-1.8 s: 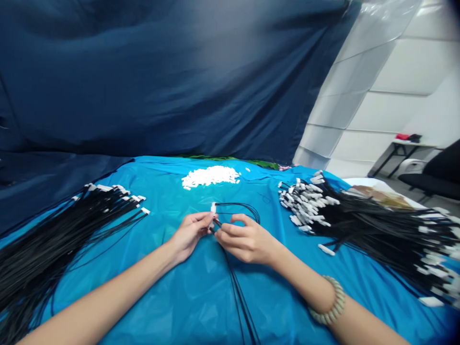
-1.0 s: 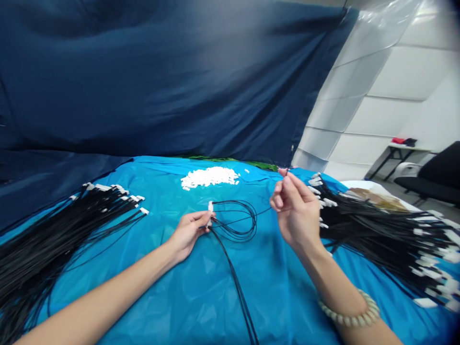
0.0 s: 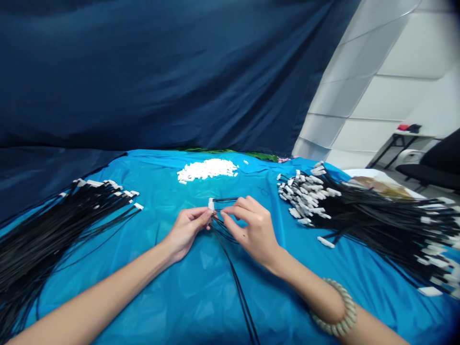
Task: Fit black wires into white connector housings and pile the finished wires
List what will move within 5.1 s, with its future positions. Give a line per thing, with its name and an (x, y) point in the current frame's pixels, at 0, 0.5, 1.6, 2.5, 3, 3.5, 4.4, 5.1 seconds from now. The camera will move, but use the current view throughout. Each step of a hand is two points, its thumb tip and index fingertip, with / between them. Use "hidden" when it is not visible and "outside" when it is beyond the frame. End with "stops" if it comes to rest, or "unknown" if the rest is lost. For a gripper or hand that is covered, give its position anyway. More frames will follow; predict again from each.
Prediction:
black wire harness with white connectors: (227, 224) (227, 223) (222, 219) (222, 216) (224, 219) (225, 220) (223, 222) (226, 216)
left hand: (214, 212)/(219, 211) (215, 212)/(219, 214) (207, 205)/(210, 205) (206, 204)/(208, 204) (209, 207)/(212, 208) (209, 207)/(213, 210) (212, 210)/(215, 212) (206, 205)/(209, 206)
right hand: (225, 213)/(221, 216) (225, 213)/(222, 219) (227, 218)/(217, 210) (235, 211)/(228, 210) (236, 208)/(230, 205) (231, 211)/(229, 213) (227, 214)/(223, 218) (223, 245)/(210, 244)

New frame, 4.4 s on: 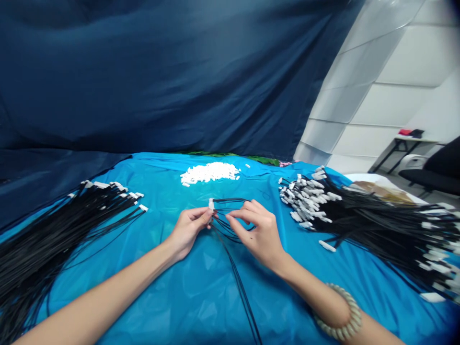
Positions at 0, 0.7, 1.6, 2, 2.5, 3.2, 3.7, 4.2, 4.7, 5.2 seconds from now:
black wire harness with white connectors: (227, 224) (230, 218) (230, 220) (229, 220) (229, 220) (227, 222) (225, 217) (220, 211) (222, 209) (225, 207)
left hand: (216, 212)/(219, 215) (210, 208)/(213, 208) (212, 209)/(214, 210) (214, 210)/(216, 211) (213, 210)/(217, 212) (214, 212)/(219, 214) (211, 208)/(214, 209) (203, 201)/(204, 201) stops
right hand: (231, 217)/(227, 221) (227, 246)/(214, 246) (268, 189)/(262, 182) (236, 215)/(230, 214) (236, 214)/(232, 216) (234, 215)/(230, 216) (233, 220)/(222, 211) (228, 239)/(217, 240) (223, 246)/(213, 246) (264, 199)/(257, 195)

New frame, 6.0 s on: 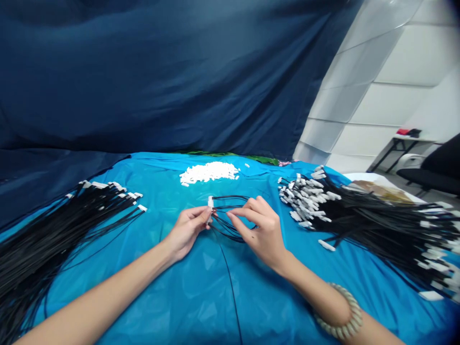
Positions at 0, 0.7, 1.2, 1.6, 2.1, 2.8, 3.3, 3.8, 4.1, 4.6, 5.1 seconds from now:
black wire harness with white connectors: (227, 218) (226, 218) (227, 221) (228, 221) (228, 220) (228, 223) (221, 205) (229, 212) stops
left hand: (214, 211)/(217, 215) (214, 211)/(218, 215) (217, 215)/(222, 215) (216, 213)/(220, 216) (215, 214)/(220, 217) (217, 216)/(221, 221) (204, 204)/(206, 204) (207, 206)/(210, 207) (208, 207)/(211, 207) (211, 208)/(214, 209) (211, 210)/(215, 211)
right hand: (233, 215)/(230, 215) (232, 216)/(230, 218) (229, 218)/(225, 219) (229, 218)/(225, 218) (230, 219)/(224, 219) (227, 220)/(222, 224) (223, 242)/(210, 244) (259, 195)/(254, 180) (233, 213)/(228, 214) unknown

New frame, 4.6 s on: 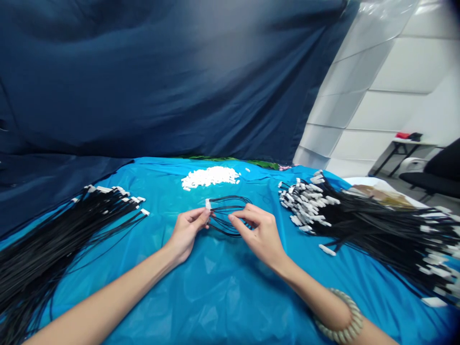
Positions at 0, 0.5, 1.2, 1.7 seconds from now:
black wire harness with white connectors: (227, 216) (228, 217) (227, 224) (237, 224)

